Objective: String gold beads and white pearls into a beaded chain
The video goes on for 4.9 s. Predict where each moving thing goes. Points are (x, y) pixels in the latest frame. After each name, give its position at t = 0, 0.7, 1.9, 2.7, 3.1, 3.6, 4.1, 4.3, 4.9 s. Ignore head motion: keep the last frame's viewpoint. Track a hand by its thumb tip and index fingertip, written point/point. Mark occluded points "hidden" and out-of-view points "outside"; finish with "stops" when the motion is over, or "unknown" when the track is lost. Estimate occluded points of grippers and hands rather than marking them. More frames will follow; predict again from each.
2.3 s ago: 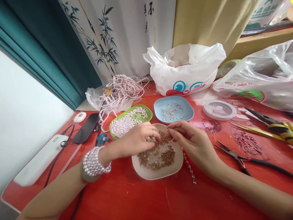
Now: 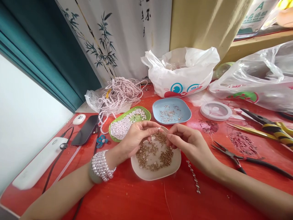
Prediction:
beaded chain of pearls and gold beads: (191, 169) (192, 170) (192, 171) (187, 169) (187, 169) (186, 167) (186, 167) (185, 166) (191, 171)
left hand: (160, 129)/(159, 128) (162, 131)/(159, 129) (163, 133)/(159, 130) (163, 135)/(162, 132) (163, 135)/(163, 135) (160, 145)/(162, 145) (161, 146)/(163, 147) (162, 139)/(162, 139) (161, 132)/(161, 130)
right hand: (168, 135)/(170, 143) (168, 137)/(170, 144) (166, 137)/(165, 142) (163, 134)/(161, 139) (164, 138)/(161, 143) (167, 133)/(165, 140) (167, 133)/(164, 140) (168, 131)/(166, 139) (169, 138)/(169, 147)

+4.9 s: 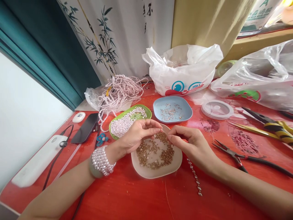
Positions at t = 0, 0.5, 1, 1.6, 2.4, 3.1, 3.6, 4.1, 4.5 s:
left hand: (162, 130)/(162, 129) (163, 132)/(163, 130) (159, 133)/(159, 130) (155, 159)/(160, 168) (159, 146)/(163, 148) (161, 129)/(160, 128) (160, 129)/(160, 127) (161, 130)/(160, 128) (162, 131)/(162, 130)
right hand: (171, 137)/(170, 145) (169, 137)/(170, 145) (166, 133)/(166, 141) (166, 132)/(165, 140) (167, 131)/(166, 140) (166, 132)/(167, 141) (167, 135)/(169, 145) (169, 136)/(169, 145) (169, 137)/(170, 145)

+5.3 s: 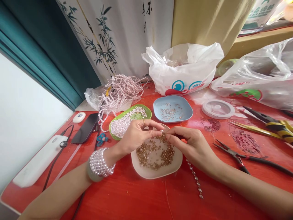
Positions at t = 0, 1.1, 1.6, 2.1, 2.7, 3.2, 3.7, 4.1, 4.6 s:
beaded chain of pearls and gold beads: (194, 173) (191, 169) (190, 169) (186, 163) (186, 162) (185, 163) (189, 168) (194, 174) (196, 180)
left hand: (164, 134)/(164, 130) (163, 133)/(168, 130) (161, 127)/(166, 125) (157, 134)/(159, 134) (148, 132)/(154, 137) (152, 137)/(151, 140) (161, 131)/(159, 128) stops
right hand: (168, 135)/(164, 142) (168, 131)/(162, 138) (168, 133)/(169, 143) (176, 126)/(173, 133) (176, 124)/(173, 130) (174, 124)/(171, 132) (174, 130)/(172, 139) (172, 135)/(171, 143) (173, 136)/(171, 143)

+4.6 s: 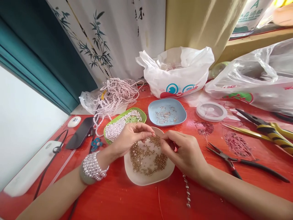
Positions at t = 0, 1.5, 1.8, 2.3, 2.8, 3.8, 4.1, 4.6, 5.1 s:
beaded chain of pearls and gold beads: (187, 185) (180, 177) (178, 175) (178, 174) (178, 175) (185, 182) (186, 183) (186, 183) (187, 185)
left hand: (153, 134)/(153, 133) (150, 125)/(154, 126) (146, 136)/(149, 138) (142, 139)/(148, 143) (141, 156)/(142, 158) (153, 135)/(152, 133) (154, 137)/(153, 133) (154, 137)/(152, 133) (156, 139)/(153, 136)
right hand: (166, 141)/(164, 147) (160, 135)/(160, 143) (163, 134)/(163, 144) (163, 133)/(162, 141) (161, 134)/(161, 142) (162, 141)/(161, 147) (162, 141)/(162, 149) (163, 140)/(163, 149) (162, 141)/(160, 147)

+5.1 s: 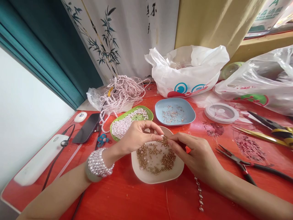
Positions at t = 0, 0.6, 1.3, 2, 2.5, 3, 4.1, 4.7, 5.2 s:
beaded chain of pearls and gold beads: (199, 187) (198, 187) (190, 179) (190, 174) (189, 172) (190, 173) (200, 183) stops
left hand: (165, 138)/(162, 135) (166, 140)/(163, 136) (160, 138)/(161, 136) (151, 145)/(156, 149) (152, 144)/(154, 148) (150, 146)/(153, 150) (161, 130)/(161, 129) (162, 133)/(161, 132) (159, 132)/(161, 122)
right hand: (171, 141)/(168, 147) (171, 141)/(165, 144) (172, 135)/(171, 144) (174, 133)/(170, 136) (173, 134)/(169, 128) (173, 134)/(172, 132) (169, 144)/(162, 144) (169, 143)/(160, 143) (168, 142)/(160, 139)

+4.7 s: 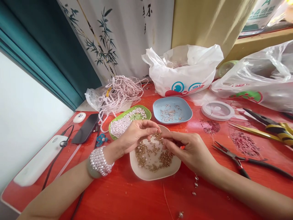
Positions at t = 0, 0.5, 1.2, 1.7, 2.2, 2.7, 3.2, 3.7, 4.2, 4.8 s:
left hand: (160, 131)/(159, 130) (156, 130)/(158, 120) (146, 156)/(149, 162) (146, 150)/(152, 152) (158, 135)/(157, 133) (157, 137)/(159, 137) (159, 141)/(160, 142) (161, 132)/(158, 130) (159, 132)/(157, 129) (159, 129)/(160, 126)

